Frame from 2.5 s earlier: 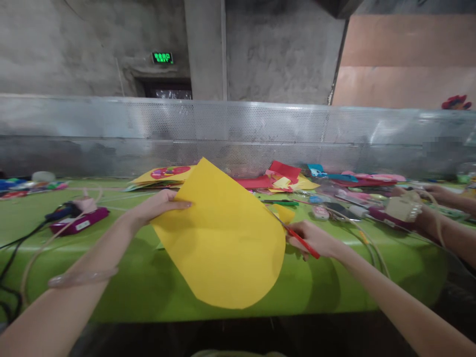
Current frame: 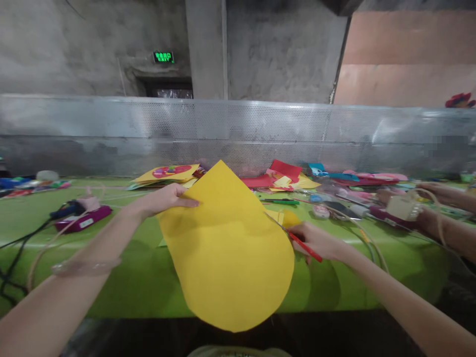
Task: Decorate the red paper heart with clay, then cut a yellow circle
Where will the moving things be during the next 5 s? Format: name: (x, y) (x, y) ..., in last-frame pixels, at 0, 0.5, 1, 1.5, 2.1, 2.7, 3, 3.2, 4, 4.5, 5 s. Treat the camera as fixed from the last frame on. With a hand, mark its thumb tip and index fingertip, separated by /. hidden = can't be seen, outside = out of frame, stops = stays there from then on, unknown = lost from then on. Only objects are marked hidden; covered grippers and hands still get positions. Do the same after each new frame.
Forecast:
yellow paper sheet cut into a circle: (229, 252) (231, 258) (233, 263) (236, 269) (241, 279) (241, 281) (240, 283) (242, 287) (251, 241) (266, 245) (230, 168)
red-handled scissors: (295, 238) (294, 239) (294, 241) (295, 244) (295, 246) (293, 247) (292, 250) (288, 251) (292, 243) (277, 214) (267, 195)
left hand: (201, 205)/(201, 208) (203, 208)/(204, 211) (207, 211)/(207, 215) (210, 214)/(212, 216) (212, 216)/(215, 217) (217, 221)/(220, 220) (218, 223)/(224, 223) (220, 224)/(228, 224) (192, 167)/(195, 165) (251, 271)/(260, 285) (206, 180)/(206, 184)
right hand: (287, 244)/(294, 251) (290, 246)/(301, 251) (290, 249)/(300, 253) (293, 253)/(302, 256) (296, 252)/(302, 258) (296, 255)/(304, 257) (296, 257)/(305, 259) (296, 259)/(302, 261) (288, 254)/(295, 260) unknown

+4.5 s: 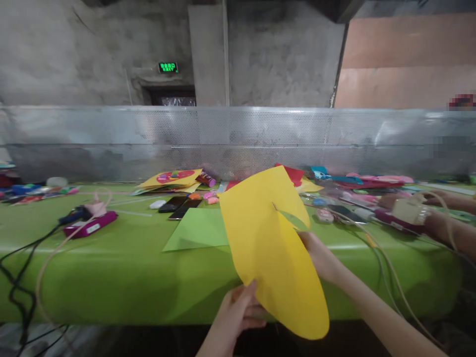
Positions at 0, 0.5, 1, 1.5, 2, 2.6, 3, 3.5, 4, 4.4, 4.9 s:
yellow paper sheet cut into a circle: (269, 250) (232, 173) (222, 175) (229, 179) (233, 185) (234, 188) (234, 190) (233, 190) (235, 194) stops
red-handled scissors: (279, 219) (269, 200) (257, 206) (269, 196) (261, 204) stops
left hand: (254, 277)/(264, 292) (209, 185)/(209, 189) (196, 188)/(197, 190) (200, 189)/(201, 191) (204, 190)/(206, 190) (211, 191)/(209, 191) (211, 191)/(209, 192) (212, 192)/(210, 191) (213, 193)/(211, 191) stops

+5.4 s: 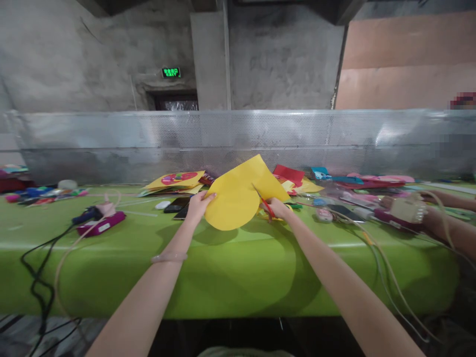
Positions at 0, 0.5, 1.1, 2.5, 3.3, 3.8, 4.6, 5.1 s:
yellow paper sheet cut into a circle: (235, 198) (235, 199) (235, 199) (235, 205) (235, 206) stops

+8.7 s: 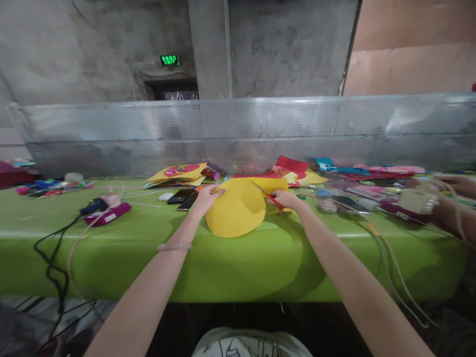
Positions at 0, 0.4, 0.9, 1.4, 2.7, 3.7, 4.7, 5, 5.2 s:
yellow paper sheet cut into a circle: (237, 207) (235, 206) (234, 206) (235, 206) (235, 211) (235, 214) (233, 219) stops

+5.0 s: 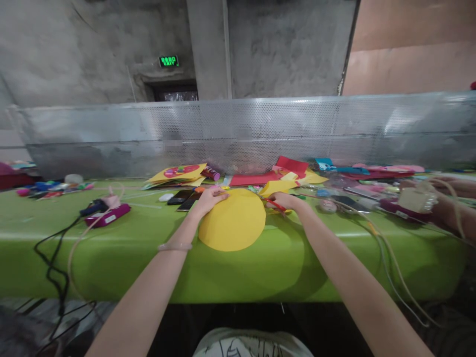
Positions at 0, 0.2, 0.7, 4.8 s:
yellow paper sheet cut into a circle: (233, 220) (233, 220) (233, 219) (217, 184)
red-handled scissors: (271, 202) (272, 202) (273, 201) (233, 208)
yellow paper offcut: hidden hidden (277, 191) (273, 170)
left hand: (230, 196)/(228, 194) (230, 196)/(229, 194) (228, 194)/(227, 192) (203, 190)/(203, 187)
right hand: (268, 206)/(271, 209) (268, 206)/(272, 209) (263, 201)/(270, 204) (256, 185)/(260, 190)

